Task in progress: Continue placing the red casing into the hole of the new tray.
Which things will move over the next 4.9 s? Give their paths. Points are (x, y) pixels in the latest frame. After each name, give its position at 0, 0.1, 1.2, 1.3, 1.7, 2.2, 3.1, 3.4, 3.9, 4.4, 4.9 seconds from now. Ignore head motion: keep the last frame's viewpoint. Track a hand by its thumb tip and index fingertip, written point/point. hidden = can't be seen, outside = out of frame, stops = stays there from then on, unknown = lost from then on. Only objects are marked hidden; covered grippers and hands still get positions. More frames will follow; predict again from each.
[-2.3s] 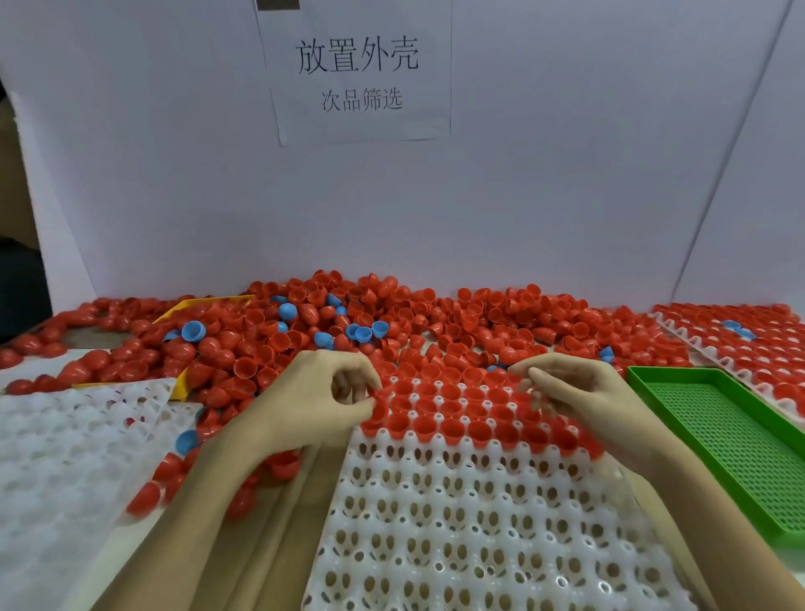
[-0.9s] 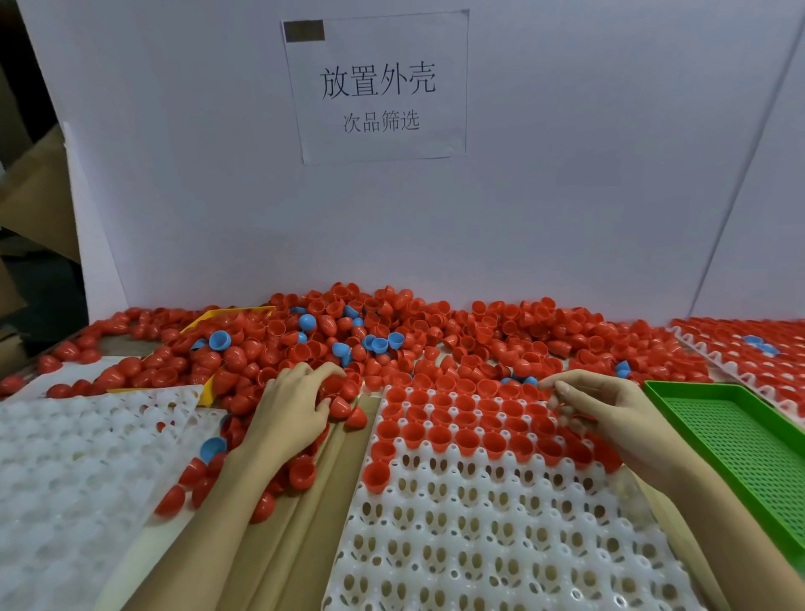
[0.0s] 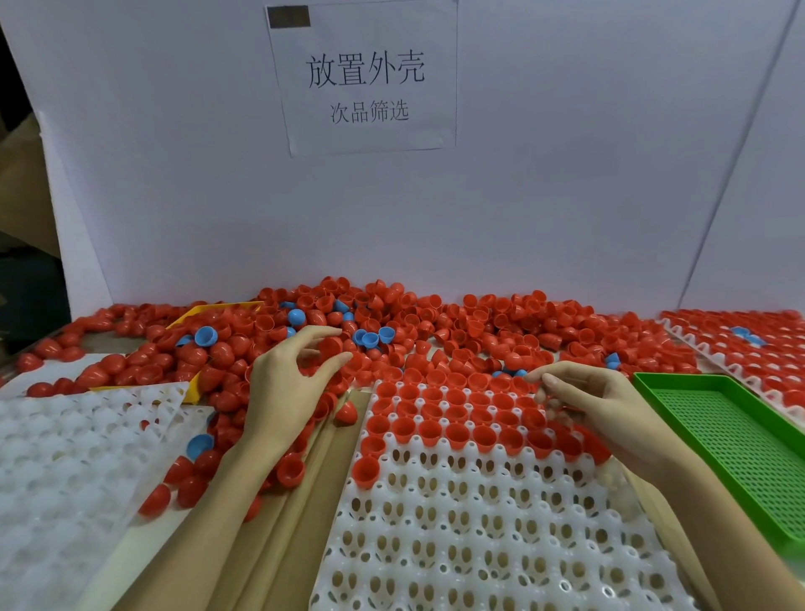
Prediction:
red casing: (328, 348) (330, 352) (392, 413) (395, 413) (438, 415) (428, 440) (395, 474) stops
red casing: hidden hidden hidden hidden hidden hidden (340, 403) (328, 387) (390, 382) (487, 425) (445, 462)
red casing: hidden hidden hidden hidden (471, 424) (408, 418) (399, 449) stops
left hand: (352, 357)/(342, 330) (358, 360)/(342, 336) (420, 396)/(424, 356) (421, 386)/(413, 364) (458, 414)/(460, 406) (432, 434)/(434, 425) (341, 415)/(347, 387) (336, 384)/(338, 355) (404, 375)/(407, 369) (473, 410)/(480, 410) (395, 389)/(400, 383)
right hand: (547, 379)/(527, 377) (545, 379)/(527, 377) (538, 383)/(519, 384) (538, 382)/(519, 382) (467, 445)/(462, 409) (472, 435)/(469, 407) (522, 394)/(513, 402) (525, 389)/(516, 398) (507, 398)/(489, 373) (488, 418)/(479, 402) (448, 452)/(439, 444)

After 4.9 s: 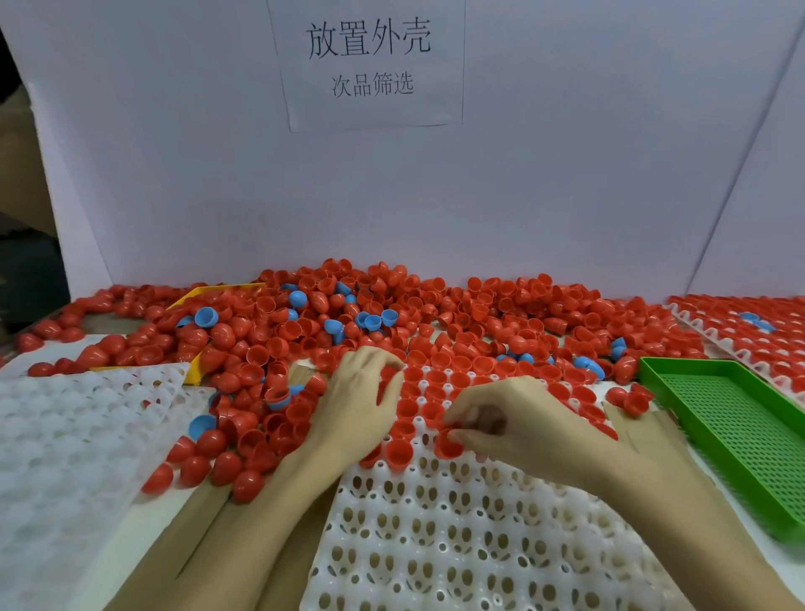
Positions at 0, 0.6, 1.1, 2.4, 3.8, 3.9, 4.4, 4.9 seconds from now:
red casing: (449, 443) (432, 467) stops
red casing: hidden hidden hidden (526, 345) (472, 426) (469, 422) (470, 472) (463, 471)
left hand: (399, 371)/(403, 365) (399, 377)/(409, 376) (397, 387)/(412, 379) (514, 357)/(513, 360) (468, 418)/(476, 410) (457, 415)/(474, 407) (471, 452)/(478, 451) (443, 386)/(440, 402)
right hand: (452, 434)/(443, 426) (470, 390)/(466, 399) (593, 329)/(566, 344) (554, 345)/(541, 332) (536, 370)/(513, 368) (551, 358)/(530, 360) (560, 355)/(536, 362) (570, 354)/(547, 359)

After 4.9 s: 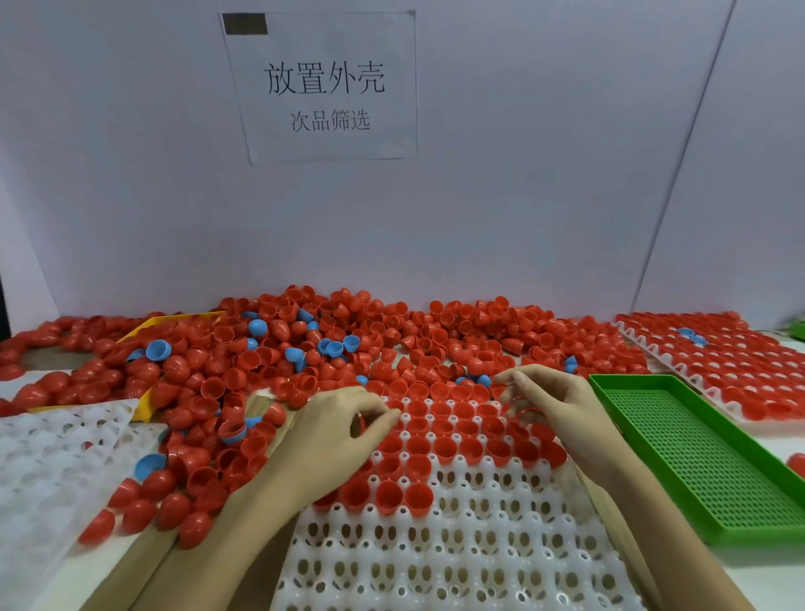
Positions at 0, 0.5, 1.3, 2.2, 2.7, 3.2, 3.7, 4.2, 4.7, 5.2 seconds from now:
red casing: hidden (497, 367) (450, 399) (394, 413) (387, 423) (439, 422) (429, 437) (446, 485) (444, 499) (443, 499)
left hand: (395, 414)/(393, 429) (376, 409)/(370, 390) (435, 415)/(430, 374) (387, 382)/(412, 401) (387, 371)/(392, 437) (460, 442)/(441, 393) (419, 399)/(438, 400) (414, 434)/(415, 394) (411, 435)/(410, 398) (412, 430)/(418, 392)
right hand: (517, 376)/(496, 382) (491, 362)/(481, 334) (450, 393)/(424, 389) (468, 382)/(451, 372) (423, 421)/(408, 404) (438, 415)/(432, 412) (442, 428)/(428, 417) (445, 471)/(437, 464) (436, 486)/(435, 476) (551, 373)/(540, 363)

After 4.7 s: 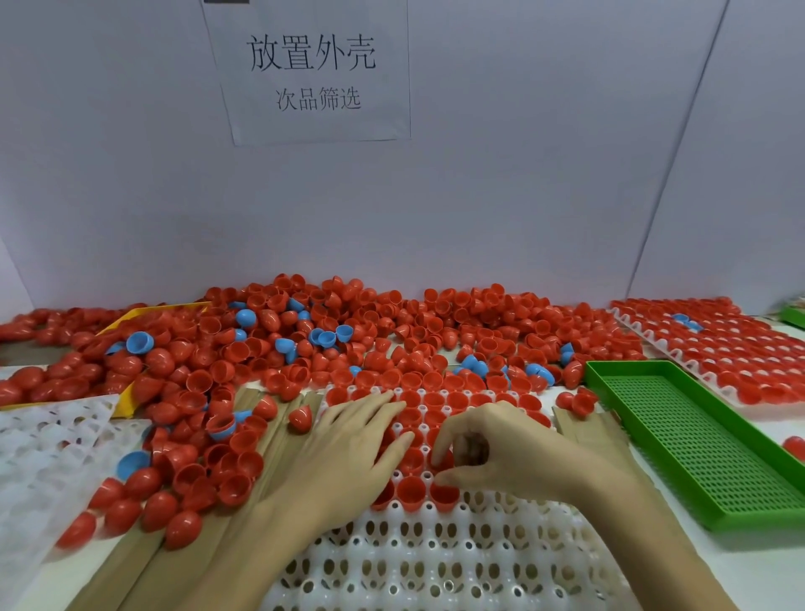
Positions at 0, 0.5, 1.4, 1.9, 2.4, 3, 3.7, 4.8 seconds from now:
red casing: hidden hidden hidden hidden (517, 355) (501, 321) (424, 395) (333, 334)
left hand: (409, 427)/(407, 388) (411, 421)/(415, 382) (394, 403)/(389, 414) unknown
right hand: (436, 478)/(434, 468) (550, 360)/(539, 350) (505, 334)/(489, 333) (516, 349)/(494, 345) (523, 356)/(502, 345) (504, 319)/(496, 311) (475, 395)/(444, 376) (482, 369)/(464, 358)

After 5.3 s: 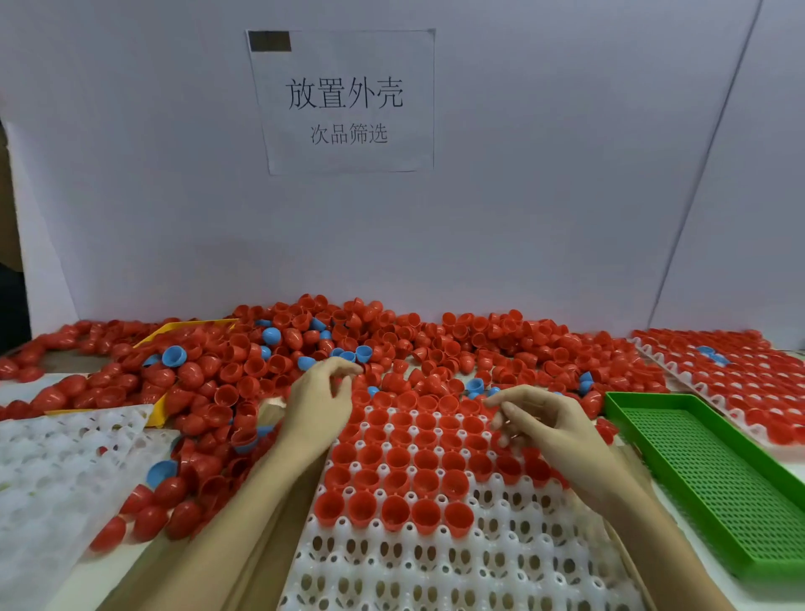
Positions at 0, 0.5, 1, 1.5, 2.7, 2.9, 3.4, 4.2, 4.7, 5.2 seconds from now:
blue casing: (347, 357) (351, 351) (355, 346) (447, 454) (486, 493) stops
blue casing: (364, 354) (366, 348) (369, 342) (448, 420) (493, 518) stops
red casing: hidden hidden hidden hidden hidden hidden hidden (365, 367) (474, 398) (481, 466)
left hand: (342, 377)/(361, 369) (374, 366)/(385, 364) (371, 345)/(382, 330) (450, 425)/(442, 384) (471, 490)/(474, 482) (469, 497)/(466, 492) (444, 445)/(447, 448) (353, 372)/(368, 361) (445, 399)/(462, 367) (449, 451)/(462, 410)
right hand: (504, 406)/(485, 405) (517, 399)/(497, 396) (518, 400)/(499, 397) (471, 428)/(456, 389) (486, 500)/(484, 489) (482, 511)/(480, 500) (497, 422)/(496, 457) (500, 409)/(510, 457) (518, 384)/(508, 350) (476, 458)/(461, 428)

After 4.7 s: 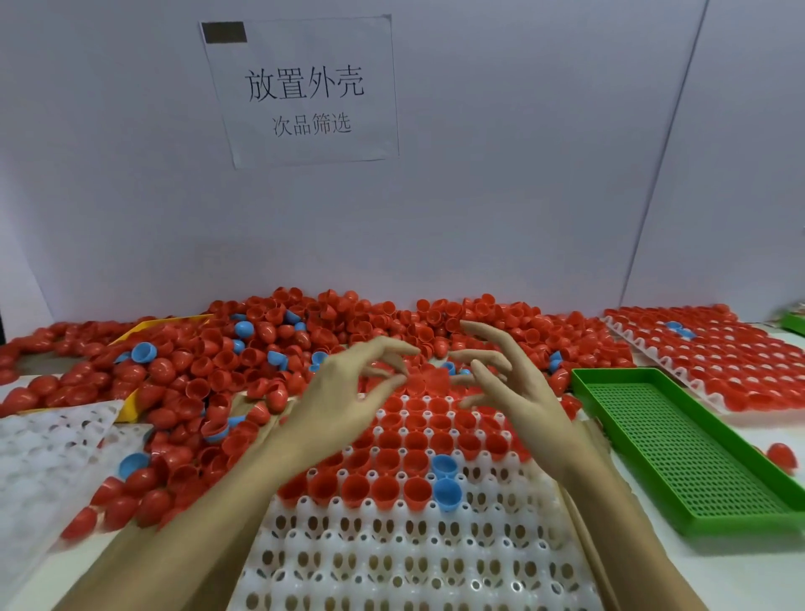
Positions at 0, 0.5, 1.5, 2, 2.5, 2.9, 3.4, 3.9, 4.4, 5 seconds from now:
red casing: (428, 378) (434, 442) (477, 495) stops
red casing: hidden hidden hidden hidden hidden (359, 363) (367, 348) (400, 415) (408, 425) (408, 429)
red casing: hidden hidden hidden hidden hidden hidden (350, 350) (376, 376) (406, 406) (402, 401)
left hand: (401, 380)/(416, 349) (405, 429)/(415, 390) (363, 422)/(375, 405) (361, 409)/(373, 402) (357, 362)/(368, 359) (361, 370)/(360, 352) (374, 361)/(374, 340) (432, 433)/(413, 401) (414, 417)/(419, 395) (400, 407)/(424, 406)
right hand: (471, 363)/(462, 331) (432, 435)/(417, 407) (463, 477)/(466, 471) (466, 404)/(477, 434) (470, 390)/(474, 425) (474, 386)/(476, 420) (485, 372)/(475, 400) (441, 395)/(433, 390) (429, 411)/(417, 395) (415, 421)/(407, 407)

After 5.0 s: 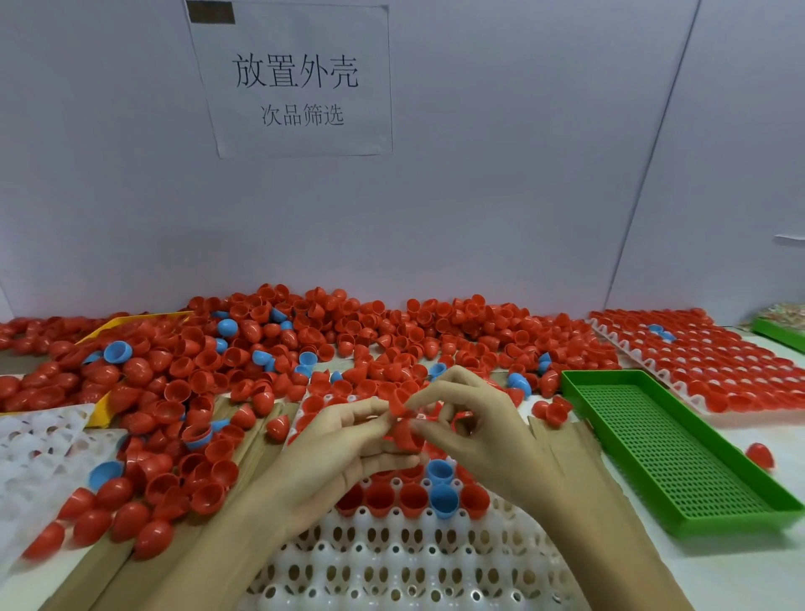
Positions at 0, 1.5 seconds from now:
red casing: (407, 435) (507, 499)
red casing: (401, 406) (498, 471)
left hand: (398, 411)/(422, 410) (348, 369)/(348, 369)
right hand: (413, 426)/(406, 411) (479, 399)/(485, 425)

